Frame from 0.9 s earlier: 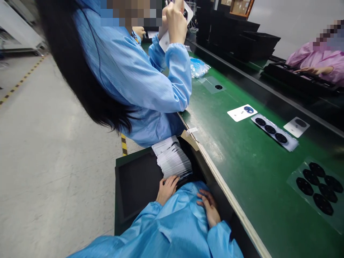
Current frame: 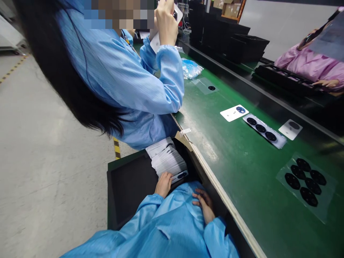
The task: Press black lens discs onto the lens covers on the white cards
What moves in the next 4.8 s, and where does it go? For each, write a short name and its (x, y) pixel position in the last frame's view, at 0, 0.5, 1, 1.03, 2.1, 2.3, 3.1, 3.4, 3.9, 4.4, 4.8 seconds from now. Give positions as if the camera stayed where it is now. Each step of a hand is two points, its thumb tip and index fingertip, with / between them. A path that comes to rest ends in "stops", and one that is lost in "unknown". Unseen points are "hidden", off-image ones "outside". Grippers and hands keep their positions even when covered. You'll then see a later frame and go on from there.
stack of white cards: (169, 163) (167, 153) stops
white card with lens cover: hidden (168, 174) (170, 179) (172, 178) (246, 181) (230, 167) (231, 176) (230, 179) (229, 177) (239, 181) (242, 181)
white card with lens cover: hidden hidden hidden hidden (255, 207) (254, 199) (254, 199) (254, 199) (254, 199) (261, 202) (257, 205)
left hand: (175, 178)/(175, 173) (164, 169)/(164, 167) (169, 175)/(169, 175) (170, 176)/(170, 175) (256, 173)/(241, 175) (241, 162)/(227, 165) (248, 168)/(252, 166) (245, 165)/(247, 168) (245, 165)/(249, 167) (259, 178)/(267, 181) (261, 185)/(264, 188)
right hand: (198, 193)/(196, 191) (198, 192)/(195, 190) (179, 183)/(175, 184) (181, 183)/(178, 185) outside outside outside/(334, 257) outside/(316, 256) (335, 256)/(321, 235) (308, 230)/(296, 211) (308, 229)/(295, 209)

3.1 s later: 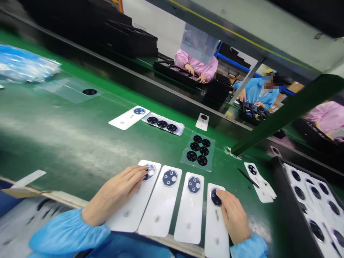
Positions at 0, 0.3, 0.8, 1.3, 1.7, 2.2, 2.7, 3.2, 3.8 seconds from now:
white card with lens cover: (134, 197) (136, 200) (135, 199) (144, 197) (147, 194) (147, 194) (146, 194) (135, 192) (136, 191)
white card with lens cover: (162, 201) (162, 201) (162, 201) (166, 201) (169, 203) (169, 203) (165, 199) stops
white card with lens cover: (217, 221) (217, 212) (215, 216) (218, 208) (218, 208) (218, 208) (217, 216) stops
left hand: (144, 180)/(151, 173) (142, 178)/(148, 178) (142, 177)/(151, 175) (153, 183)/(166, 179) (164, 185)/(171, 183) (165, 184)/(172, 181) (162, 201)/(163, 175) (139, 196)/(150, 171) (213, 235)/(211, 245)
right hand: (226, 206)/(217, 195) (225, 208)/(218, 197) (212, 198)/(206, 189) (202, 191)/(194, 183) (201, 192)/(194, 183) (202, 188)/(195, 181) (217, 185)/(213, 180) (254, 182)/(254, 183) (216, 238)/(216, 238)

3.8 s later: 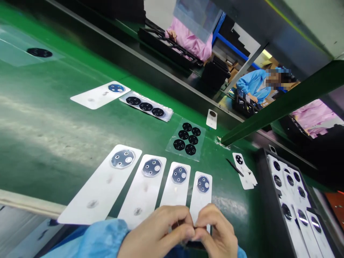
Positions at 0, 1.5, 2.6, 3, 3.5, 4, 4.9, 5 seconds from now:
small black piece: hidden (212, 189) (205, 189) (205, 189) (204, 188) (224, 182) (207, 177) (205, 177)
left hand: (193, 229)/(190, 240) (203, 204)/(202, 199) (204, 204)/(204, 199) (204, 204)/(204, 199) (203, 204)/(204, 199) (200, 198)/(201, 194) stops
right hand: (195, 233)/(195, 231) (216, 188)/(212, 190) (212, 186)/(204, 188) (212, 186)/(204, 187) (211, 185)/(204, 189) (224, 177)/(223, 189) (208, 180)/(207, 178) (208, 180)/(206, 181)

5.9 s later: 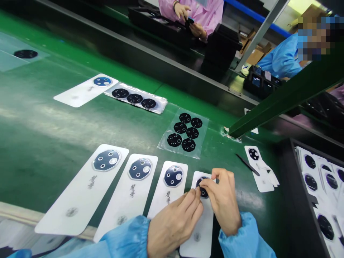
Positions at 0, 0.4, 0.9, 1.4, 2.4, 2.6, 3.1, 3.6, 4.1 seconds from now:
small black piece: (200, 186) (199, 185) (199, 186) (207, 185) (180, 182) (172, 183) stops
left hand: (196, 210)/(200, 199) (197, 210)/(200, 200) (197, 211)/(201, 200) (166, 216)/(176, 206) (157, 205)/(169, 196) stops
right hand: (208, 183)/(199, 186) (209, 183)/(200, 187) (208, 182)/(200, 186) (210, 185)/(210, 185) (182, 183)/(181, 183) (179, 181)/(174, 184) (178, 177)/(174, 182) (180, 179)/(170, 181) (179, 179)/(170, 182)

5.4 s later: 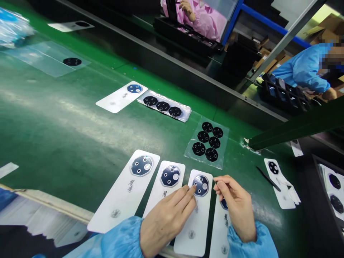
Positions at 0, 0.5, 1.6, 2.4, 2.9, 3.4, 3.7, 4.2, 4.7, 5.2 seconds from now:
small black piece: (216, 181) (208, 184) (195, 183) (219, 185) (197, 193) (186, 191) (178, 186) (166, 183) stops
left hand: (188, 205)/(194, 198) (190, 208)/(195, 199) (190, 207)/(195, 199) (186, 210)/(192, 202) (150, 210)/(163, 202) (151, 207)/(163, 198) stops
right hand: (218, 182)/(212, 181) (209, 182)/(207, 184) (204, 181)/(197, 185) (223, 183)/(217, 183) (200, 196)/(198, 195) (188, 191)/(185, 193) (180, 185)/(180, 184) (174, 181)/(165, 185) (175, 179)/(167, 184) (176, 180)/(168, 183)

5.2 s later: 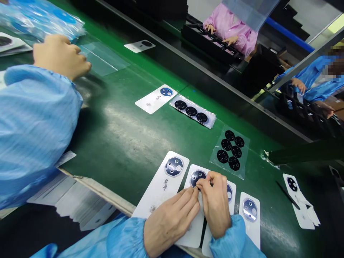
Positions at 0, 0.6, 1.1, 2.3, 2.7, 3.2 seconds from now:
small black piece: (197, 186) (198, 186) (218, 177) (212, 180) (194, 178) (195, 174)
left hand: (194, 209)/(198, 201) (194, 209)/(198, 200) (193, 208)/(196, 202) (189, 199)/(195, 192) stops
right hand: (207, 184)/(200, 186) (205, 184)/(198, 187) (224, 176)/(217, 176) (212, 179)/(214, 179) (202, 177)/(196, 181) (202, 174)/(197, 179)

